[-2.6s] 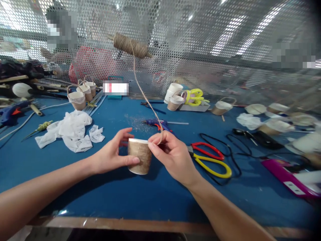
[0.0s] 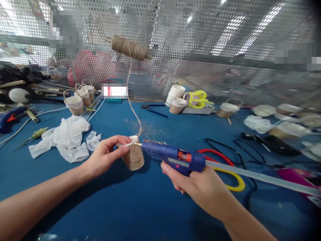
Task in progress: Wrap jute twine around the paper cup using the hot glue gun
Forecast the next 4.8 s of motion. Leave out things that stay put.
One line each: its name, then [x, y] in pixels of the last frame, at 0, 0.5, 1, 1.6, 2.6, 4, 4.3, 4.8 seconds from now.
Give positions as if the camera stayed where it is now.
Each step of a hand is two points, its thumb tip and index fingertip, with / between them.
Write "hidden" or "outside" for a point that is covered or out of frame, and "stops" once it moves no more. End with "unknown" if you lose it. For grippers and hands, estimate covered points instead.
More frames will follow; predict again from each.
right hand: [162, 165]/[175, 183] [161, 165]/[167, 177] [163, 163]/[169, 177] [161, 166]/[164, 178] [161, 167]/[166, 179] [163, 160]/[171, 174] [162, 163]/[168, 174] [160, 166]/[166, 178]

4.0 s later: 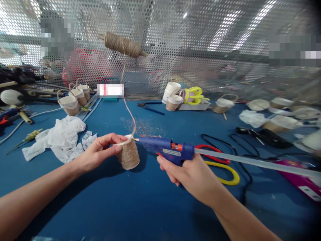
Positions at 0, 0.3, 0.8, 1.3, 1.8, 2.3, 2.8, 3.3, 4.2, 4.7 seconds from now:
twine-wrapped paper cup: [128, 153] [128, 153] [128, 153] [128, 153] [128, 153] [128, 153] [128, 152] [128, 153] [125, 150] [128, 161]
blue hot glue gun: [169, 149] [169, 153] [166, 155] [167, 145] [168, 151] [167, 145] [166, 152] [165, 143] [156, 125] [161, 130]
strand of jute twine: [124, 100] [124, 100] [124, 100] [124, 100] [124, 100] [124, 100] [124, 100] [124, 100] [124, 100] [134, 94]
right hand: [158, 157]/[166, 170] [157, 160]/[163, 171] [155, 162]/[161, 174] [157, 154]/[163, 164] [156, 159]/[163, 170] [157, 153]/[162, 163] [155, 161]/[159, 169] [156, 151]/[162, 162] [156, 121]/[156, 124] [138, 133]/[142, 135]

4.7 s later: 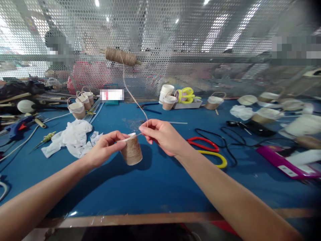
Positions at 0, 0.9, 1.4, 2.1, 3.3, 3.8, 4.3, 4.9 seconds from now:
twine-wrapped paper cup: [131, 150] [134, 159] [134, 159] [136, 162] [133, 161] [132, 163] [131, 166] [128, 186]
strand of jute twine: [133, 98] [139, 103] [139, 103] [138, 103] [133, 105] [131, 104] [127, 105] [132, 114]
spool of jute twine: [121, 57] [121, 57] [121, 57] [121, 57] [121, 57] [121, 57] [121, 57] [113, 56]
left hand: [127, 142]/[125, 146] [126, 149]/[127, 152] [127, 149]/[127, 153] [127, 150]/[127, 153] [133, 156]/[128, 159] [137, 150]/[131, 156] [134, 153]/[128, 157] [133, 169]/[127, 170]
right hand: [138, 127]/[142, 130] [143, 139]/[146, 140] [144, 137]/[148, 142] [141, 138]/[141, 143] [136, 142]/[140, 147] [135, 140]/[138, 143] [123, 91]/[122, 95] [149, 173]/[145, 183]

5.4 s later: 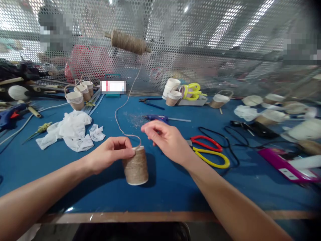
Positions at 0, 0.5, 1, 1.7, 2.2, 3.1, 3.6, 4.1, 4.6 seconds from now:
twine-wrapped paper cup: [135, 165] [137, 162] [138, 163] [137, 153] [134, 144] stops
blue hot glue gun: [159, 119] [159, 119] [159, 119] [164, 108] [175, 124] [169, 137] [169, 136] [170, 134] [170, 133]
left hand: [138, 152]/[130, 155] [138, 157]/[134, 156] [140, 155]/[134, 160] [135, 149]/[131, 154] [131, 140]/[127, 145] [132, 142]/[129, 147] [132, 143]/[129, 147] [131, 143]/[129, 147] [129, 143]/[128, 146]
right hand: [143, 130]/[139, 130] [137, 142]/[140, 148] [162, 121]/[155, 120] [163, 121]/[161, 119] [163, 140]/[160, 141] [159, 147]/[172, 159] [160, 145]/[178, 162] [160, 145]/[177, 159] [159, 145]/[176, 156]

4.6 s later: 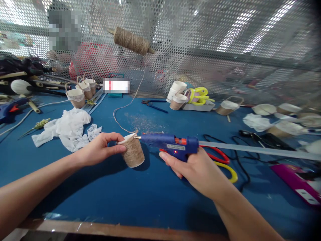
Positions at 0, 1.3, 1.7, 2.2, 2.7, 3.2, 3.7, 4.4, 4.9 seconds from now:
twine-wrapped paper cup: [132, 151] [132, 150] [132, 150] [132, 150] [132, 151] [132, 150] [132, 150] [132, 150] [126, 144]
blue hot glue gun: [173, 144] [172, 141] [173, 142] [172, 143] [171, 145] [170, 147] [171, 144] [170, 138] [170, 123]
left hand: [127, 147]/[126, 150] [125, 147]/[124, 149] [124, 147]/[124, 149] [125, 148]/[125, 150] [125, 148]/[125, 149] [125, 147]/[126, 149] [125, 147]/[125, 149] [125, 147]/[124, 149] [122, 141]/[120, 143]
right hand: [160, 152]/[177, 167] [161, 148]/[181, 166] [160, 149]/[179, 167] [159, 151]/[175, 165] [158, 152]/[170, 165] [157, 154]/[158, 158] [158, 152]/[169, 163] [159, 146]/[174, 162] [165, 124]/[168, 132]

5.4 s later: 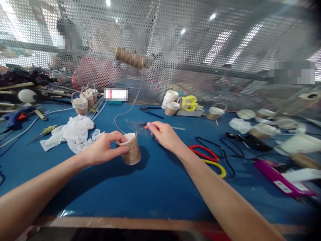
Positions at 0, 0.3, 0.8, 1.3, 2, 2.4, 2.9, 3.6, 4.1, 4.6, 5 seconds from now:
twine-wrapped paper cup: [130, 149] [132, 163] [126, 163] [125, 165] [127, 166] [126, 168] [128, 167] [129, 166] [132, 160] [130, 152] [128, 153]
strand of jute twine: [130, 110] [129, 110] [131, 112] [133, 115] [135, 115] [135, 115] [134, 116] [134, 117] [134, 111] stops
left hand: [128, 147]/[126, 149] [129, 157]/[126, 160] [127, 155]/[125, 158] [127, 156]/[126, 159] [126, 155]/[124, 158] [126, 154]/[126, 156] [125, 156]/[125, 157] [137, 159]/[135, 159] [135, 152]/[131, 155] [130, 143]/[126, 147] [128, 147]/[124, 151]
right hand: [148, 124]/[146, 131] [140, 133]/[133, 142] [141, 147]/[143, 154] [141, 152]/[142, 160] [140, 152]/[139, 151] [140, 154]/[137, 156] [141, 156]/[138, 159] [141, 155]/[137, 161] [154, 136]/[148, 133] [163, 131]/[163, 127] [160, 129]/[160, 127]

